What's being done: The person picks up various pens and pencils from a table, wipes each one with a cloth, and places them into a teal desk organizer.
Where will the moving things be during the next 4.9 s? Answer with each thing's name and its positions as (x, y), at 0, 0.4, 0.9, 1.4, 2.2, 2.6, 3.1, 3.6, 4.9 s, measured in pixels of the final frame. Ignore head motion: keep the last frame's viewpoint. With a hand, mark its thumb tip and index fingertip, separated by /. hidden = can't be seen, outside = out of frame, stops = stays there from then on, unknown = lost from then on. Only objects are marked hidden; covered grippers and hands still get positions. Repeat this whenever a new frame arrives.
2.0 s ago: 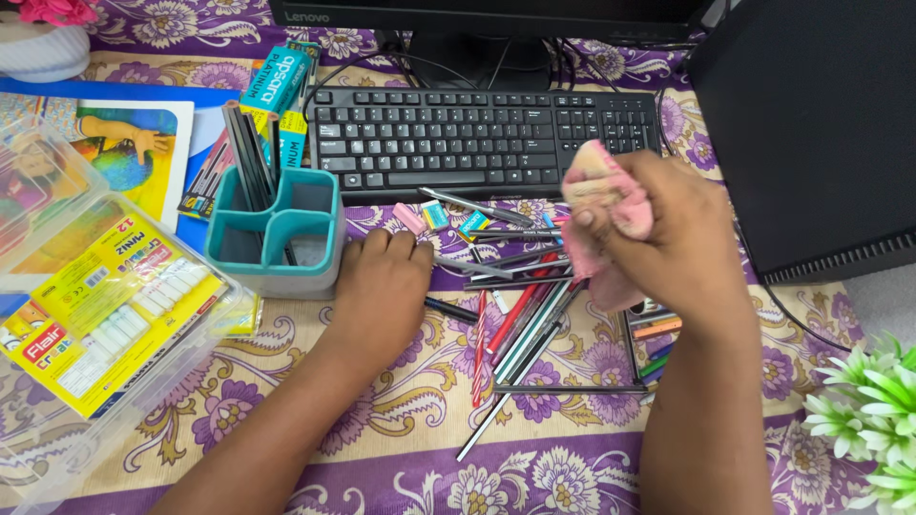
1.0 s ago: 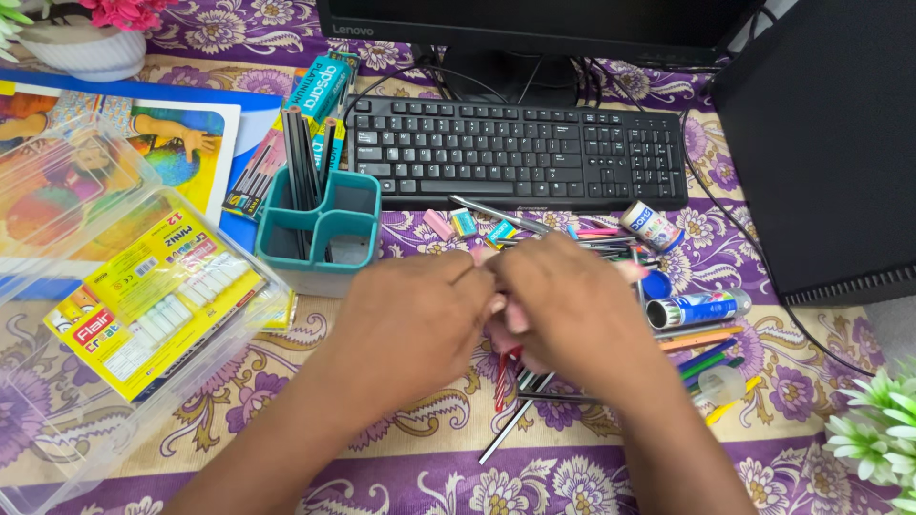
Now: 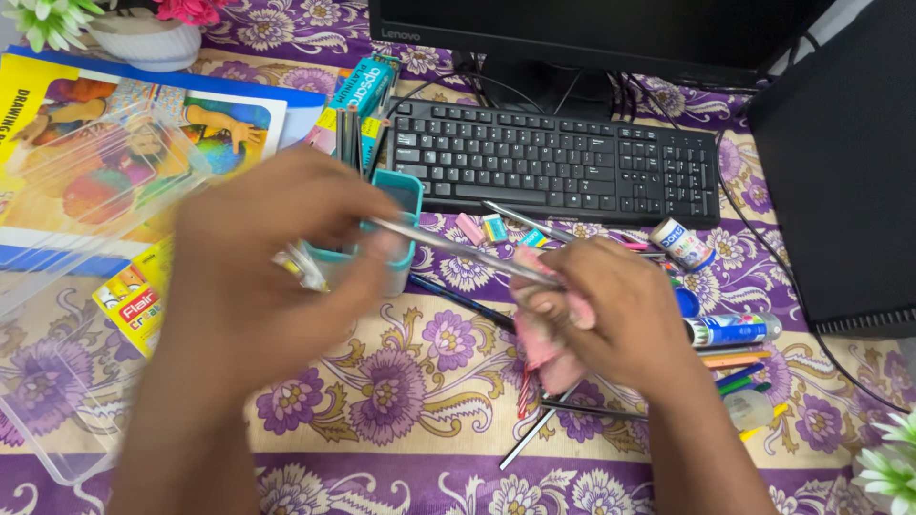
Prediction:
pink cloth: (544, 318) (589, 285) (647, 273) (673, 264) (743, 238) (492, 272) (605, 298) (629, 276) (677, 264)
black and silver pencil: (465, 252) (188, 152) (332, 167) (336, 178) (341, 192) stops
black and silver pencil: (562, 302) (562, 302) (562, 302) (562, 302) (581, 301) (510, 280) (354, 234) (198, 202) (295, 233)
left hand: (378, 244)/(373, 221) (70, 174)/(60, 140) (301, 136)/(284, 126) (396, 177)/(389, 152) (526, 305)/(514, 302) (495, 324)/(482, 324) (313, 251)/(305, 222) (102, 194)/(76, 195) (501, 292)/(502, 287)
right hand: (534, 304)/(545, 266) (578, 274)/(593, 242) (635, 250)/(659, 227) (655, 239)/(686, 218) (731, 226)/(762, 186) (507, 325)/(496, 270) (588, 269)/(605, 243) (621, 269)/(650, 234) (661, 250)/(690, 217)

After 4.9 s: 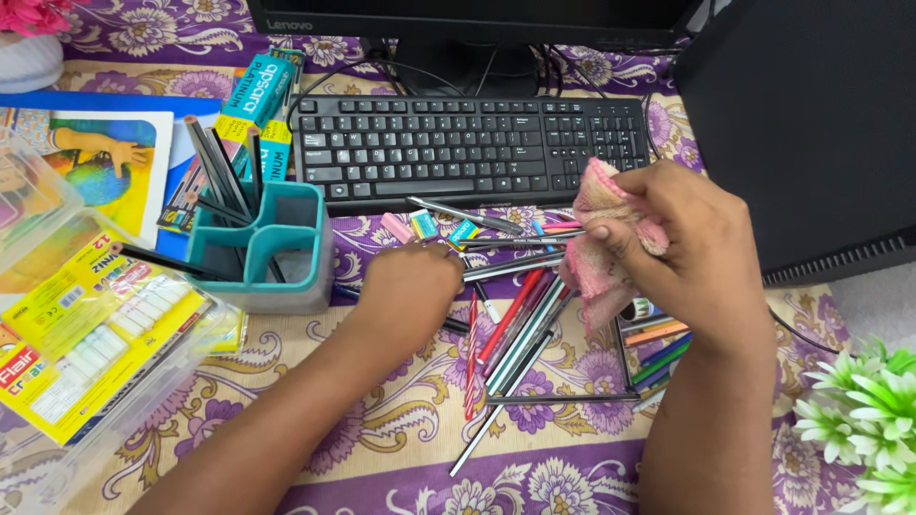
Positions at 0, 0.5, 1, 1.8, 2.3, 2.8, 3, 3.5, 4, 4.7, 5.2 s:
pink cloth: (608, 240) (467, 301) (508, 298) (554, 268) (559, 266) (610, 244) (608, 247) (619, 218) (476, 307) (525, 256) (538, 257)
black and silver pencil: (512, 265) (454, 259) (357, 250) (129, 231) (181, 244) (177, 260) stops
black and silver pencil: (515, 242) (515, 242) (515, 242) (515, 242) (515, 242) (515, 242) (515, 242) (519, 238) (466, 261) outside (88, 238)
left hand: (442, 285)/(443, 279) (465, 273)/(457, 266) (159, 241)/(142, 251) outside (95, 195)/(38, 208) (450, 288)/(444, 286) (464, 268)/(482, 236) (470, 245)/(462, 243) (425, 269)/(415, 262) outside outside
right hand: (591, 227)/(618, 189) (457, 280)/(463, 249) (490, 268)/(507, 244) (536, 251)/(561, 219) (542, 254)/(567, 214) (594, 225)/(619, 193) (592, 229)/(613, 190) (592, 230)/(625, 164) (473, 286)/(484, 249) (521, 240)/(545, 204) (529, 243)/(560, 205)

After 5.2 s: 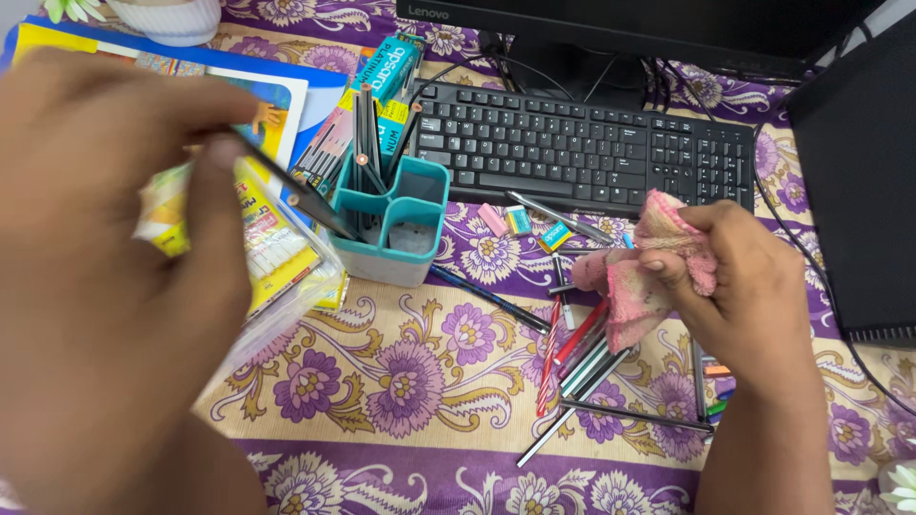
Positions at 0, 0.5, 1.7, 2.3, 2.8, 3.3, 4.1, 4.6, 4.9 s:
pink cloth: (647, 269) (766, 256) (639, 272) (568, 294) (596, 288) (638, 266) (780, 260) (869, 247) outside
black and silver pencil: (291, 183) (374, 205) (340, 227) stops
black and silver pencil: (564, 289) (564, 289) (586, 262) (445, 209) (265, 142) (272, 178) (368, 201) (338, 200) (338, 200)
black and silver pencil: hidden (608, 253) (608, 253) (608, 253) (608, 253) (608, 253) (608, 253) (645, 256) (647, 254)
left hand: (238, 147)/(237, 106) (393, 165)/(395, 149) (563, 262)/(553, 255) (566, 266)/(563, 250) (139, 153)/(131, 159) (176, 134)/(151, 109) (371, 155)/(355, 138) (551, 271)/(559, 264) (560, 255)/(564, 249)
right hand: (641, 254)/(678, 222) (786, 229)/(838, 217) (621, 287)/(649, 216) (556, 285)/(579, 236) (589, 276)/(610, 230) (625, 252)/(660, 216) (787, 246)/(846, 224) (885, 237)/outside outside

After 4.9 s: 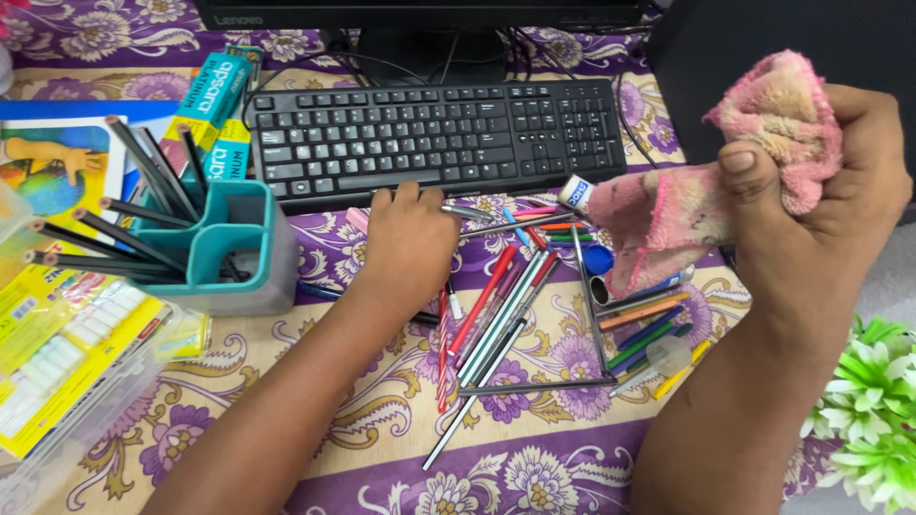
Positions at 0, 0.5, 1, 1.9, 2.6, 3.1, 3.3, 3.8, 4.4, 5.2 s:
pink cloth: (723, 172) (498, 221) (413, 303) (516, 236) (537, 228) (549, 228) (551, 227) (571, 223) (689, 177) (736, 162)
black and silver pencil: (518, 223) (473, 223) (404, 265) (5, 265) (123, 255) (156, 198) (157, 212) (159, 243) (129, 223) (129, 223)
left hand: (435, 243)/(439, 236) (432, 231)/(423, 231) (351, 256)/(327, 258) outside (31, 213)/(38, 181) (83, 194)/(90, 159) (115, 170)/(91, 160) (41, 170)/(47, 151) (352, 292)/(366, 275) (430, 337)/(422, 321)
right hand: (727, 155)/(785, 126) (484, 256)/(511, 163) (417, 281)/(417, 244) (511, 212)/(562, 178) (531, 217)/(588, 179) (544, 216)/(600, 182) (549, 223)/(603, 188) (577, 220)/(624, 188) (702, 168)/(759, 120) (737, 156)/(796, 103)

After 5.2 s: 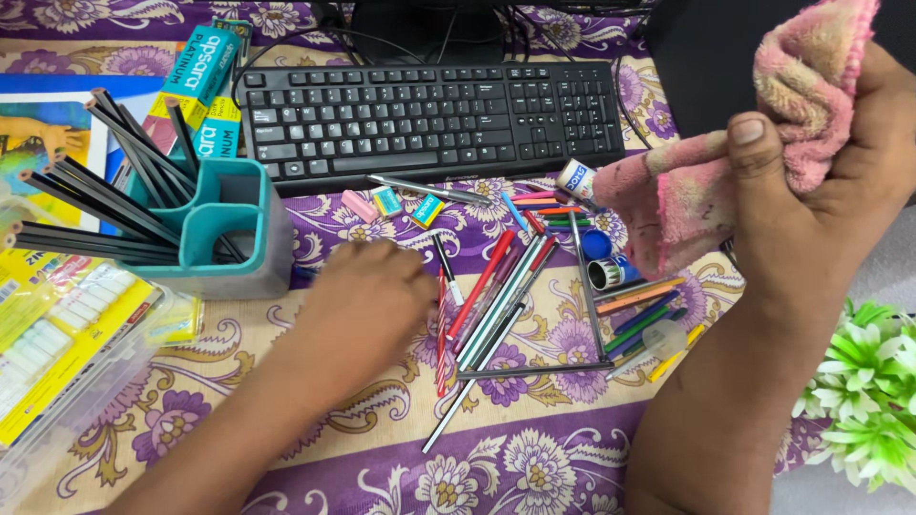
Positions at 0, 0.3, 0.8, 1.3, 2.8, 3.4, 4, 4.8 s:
pink cloth: (744, 143) (762, 149) (694, 160) (481, 254) (431, 329) (439, 339) (432, 350) (517, 273)
black and silver pencil: (535, 370) (535, 370) (519, 335) hidden (372, 332) outside (36, 191) (88, 249)
black and silver pencil: (472, 379) (473, 374) (501, 304) (431, 299) (362, 316) stops
bunch of red and silver pens: (498, 293) (498, 293) (501, 265) (446, 270) stops
dark blue pen: (334, 298) (334, 298) (368, 273) (363, 255) stops
left hand: (428, 319)/(420, 303) (467, 404)/(448, 371) (459, 334)/(468, 321) (392, 301)/(390, 298) (247, 344)/(239, 350) outside outside outside
right hand: (746, 136)/(807, 83) (766, 134)/(833, 78) (684, 139)/(743, 93) (466, 289)/(471, 211) (422, 336)/(427, 298) (434, 342)/(437, 317) (425, 350)/(429, 322) (544, 246)/(565, 222)

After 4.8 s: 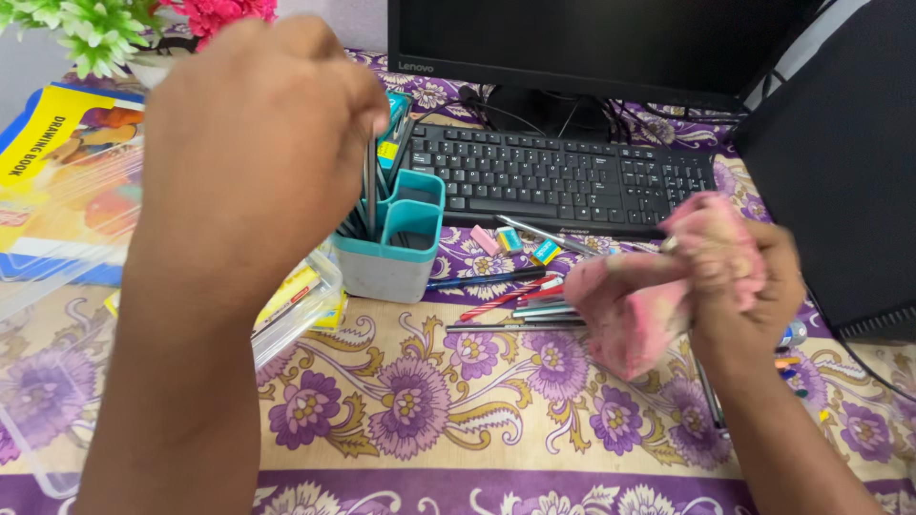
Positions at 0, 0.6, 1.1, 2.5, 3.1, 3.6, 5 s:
pink cloth: (661, 286) (783, 252) (640, 307) (603, 403) (579, 330) (594, 324) (594, 329)
black and silver pencil: (371, 183) (385, 207) stops
black and silver pencil: (512, 328) (564, 324) (530, 330) (571, 362) (561, 341) (251, 73) (350, 187)
left hand: (372, 105)/(365, 107) (506, 321)/(500, 308) (478, 346)/(468, 325) (525, 358)/(559, 341) (557, 326)/(519, 337) (107, 81)/(114, 103) (324, 141)/(341, 119)
right hand: (697, 257)/(711, 243) (822, 230)/(857, 213) (627, 314)/(638, 259) (570, 389)/(558, 363) (569, 350)/(588, 317) (577, 351)/(596, 300) (584, 343)/(593, 302)

